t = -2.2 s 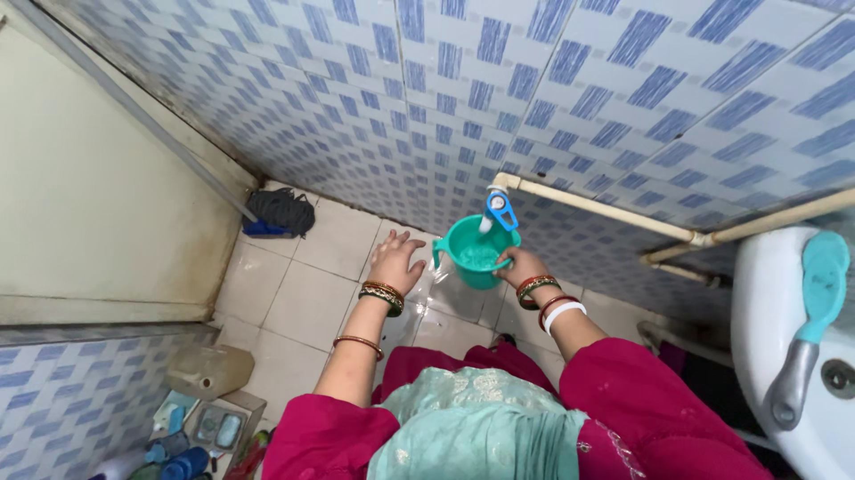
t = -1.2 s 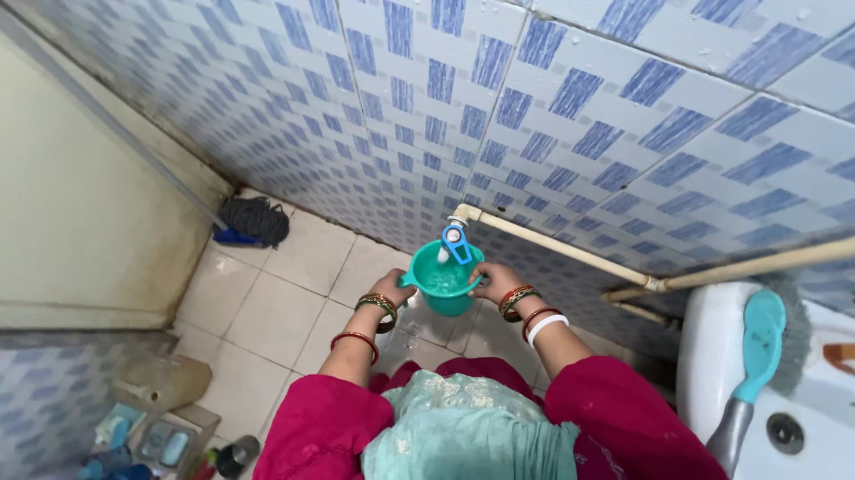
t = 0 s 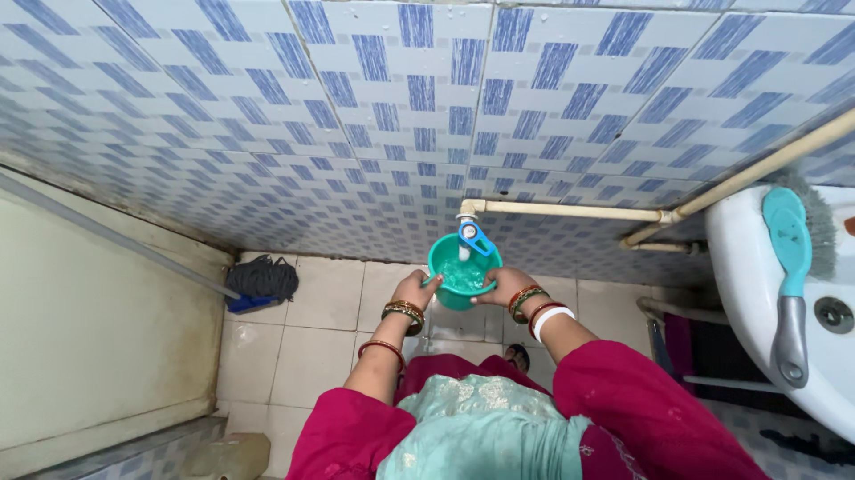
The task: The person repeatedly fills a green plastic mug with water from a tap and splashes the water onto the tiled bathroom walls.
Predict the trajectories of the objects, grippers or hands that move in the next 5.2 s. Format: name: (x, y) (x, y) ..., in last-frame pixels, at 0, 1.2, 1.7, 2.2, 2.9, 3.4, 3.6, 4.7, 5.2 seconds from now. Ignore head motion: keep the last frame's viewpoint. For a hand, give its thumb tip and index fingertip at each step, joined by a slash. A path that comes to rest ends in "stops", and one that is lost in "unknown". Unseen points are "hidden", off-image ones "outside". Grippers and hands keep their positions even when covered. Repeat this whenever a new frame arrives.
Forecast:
left hand: (443, 279)/(424, 282) (452, 298)/(431, 297) (450, 297)/(430, 296) (450, 298)/(428, 295) stops

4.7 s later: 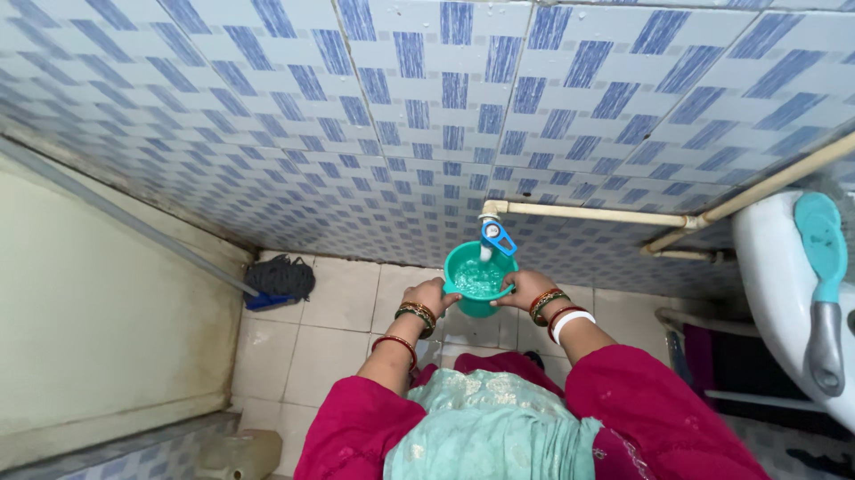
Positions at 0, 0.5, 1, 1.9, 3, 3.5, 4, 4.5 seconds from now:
green plastic mug: (480, 277) (482, 271) (496, 268) (496, 268) (477, 279) (470, 316) (382, 432) outside
left hand: (459, 296)/(440, 290) (461, 293)/(442, 285) (475, 292)/(460, 284) (475, 281)/(467, 294) (465, 299)/(455, 308) (460, 336)/(457, 350) (377, 464)/(387, 474) outside
right hand: (494, 307)/(506, 291) (497, 302)/(509, 286) (513, 296)/(523, 280) (520, 295)/(521, 283) (493, 250)/(472, 247) (465, 299)/(453, 271) (427, 442)/(407, 437) outside

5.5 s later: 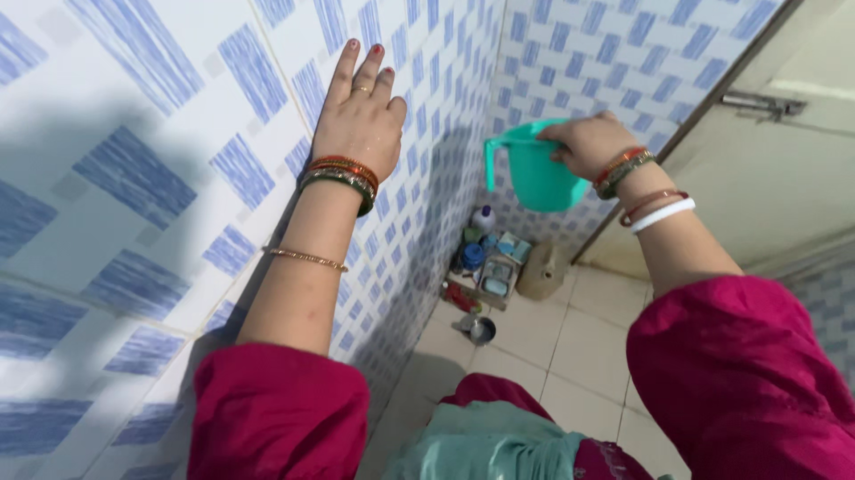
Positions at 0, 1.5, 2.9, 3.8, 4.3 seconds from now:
green plastic mug: (545, 167) hidden (633, 159) (607, 358) (706, 453)
left hand: (393, 124)/(384, 114) (447, 21)/outside (488, 153)/(475, 126) (571, 326)/(554, 323) (672, 439)/(655, 444)

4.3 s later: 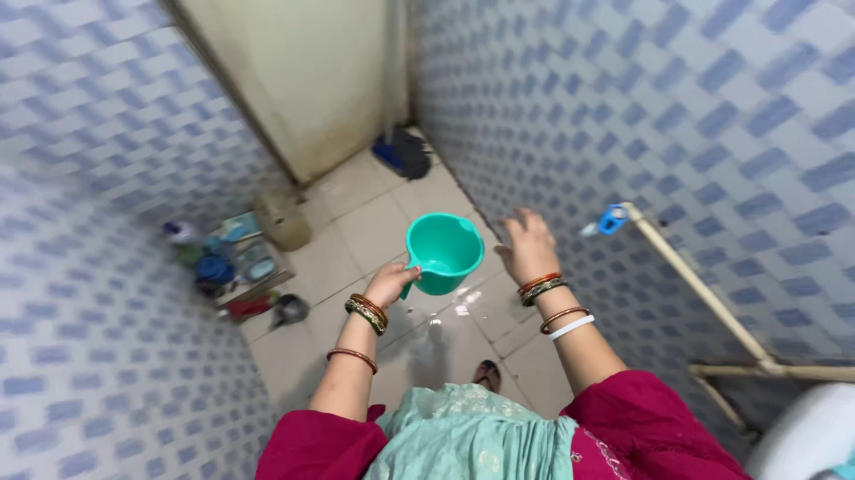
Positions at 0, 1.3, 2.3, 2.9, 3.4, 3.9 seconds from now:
green plastic mug: (444, 252) (555, 247) stops
left hand: (420, 268)/(419, 280) (539, 268)/(525, 264) (540, 263)/(527, 259) stops
right hand: (498, 250)/(502, 222) (596, 254)/(608, 210) (605, 234)/(589, 217) stops

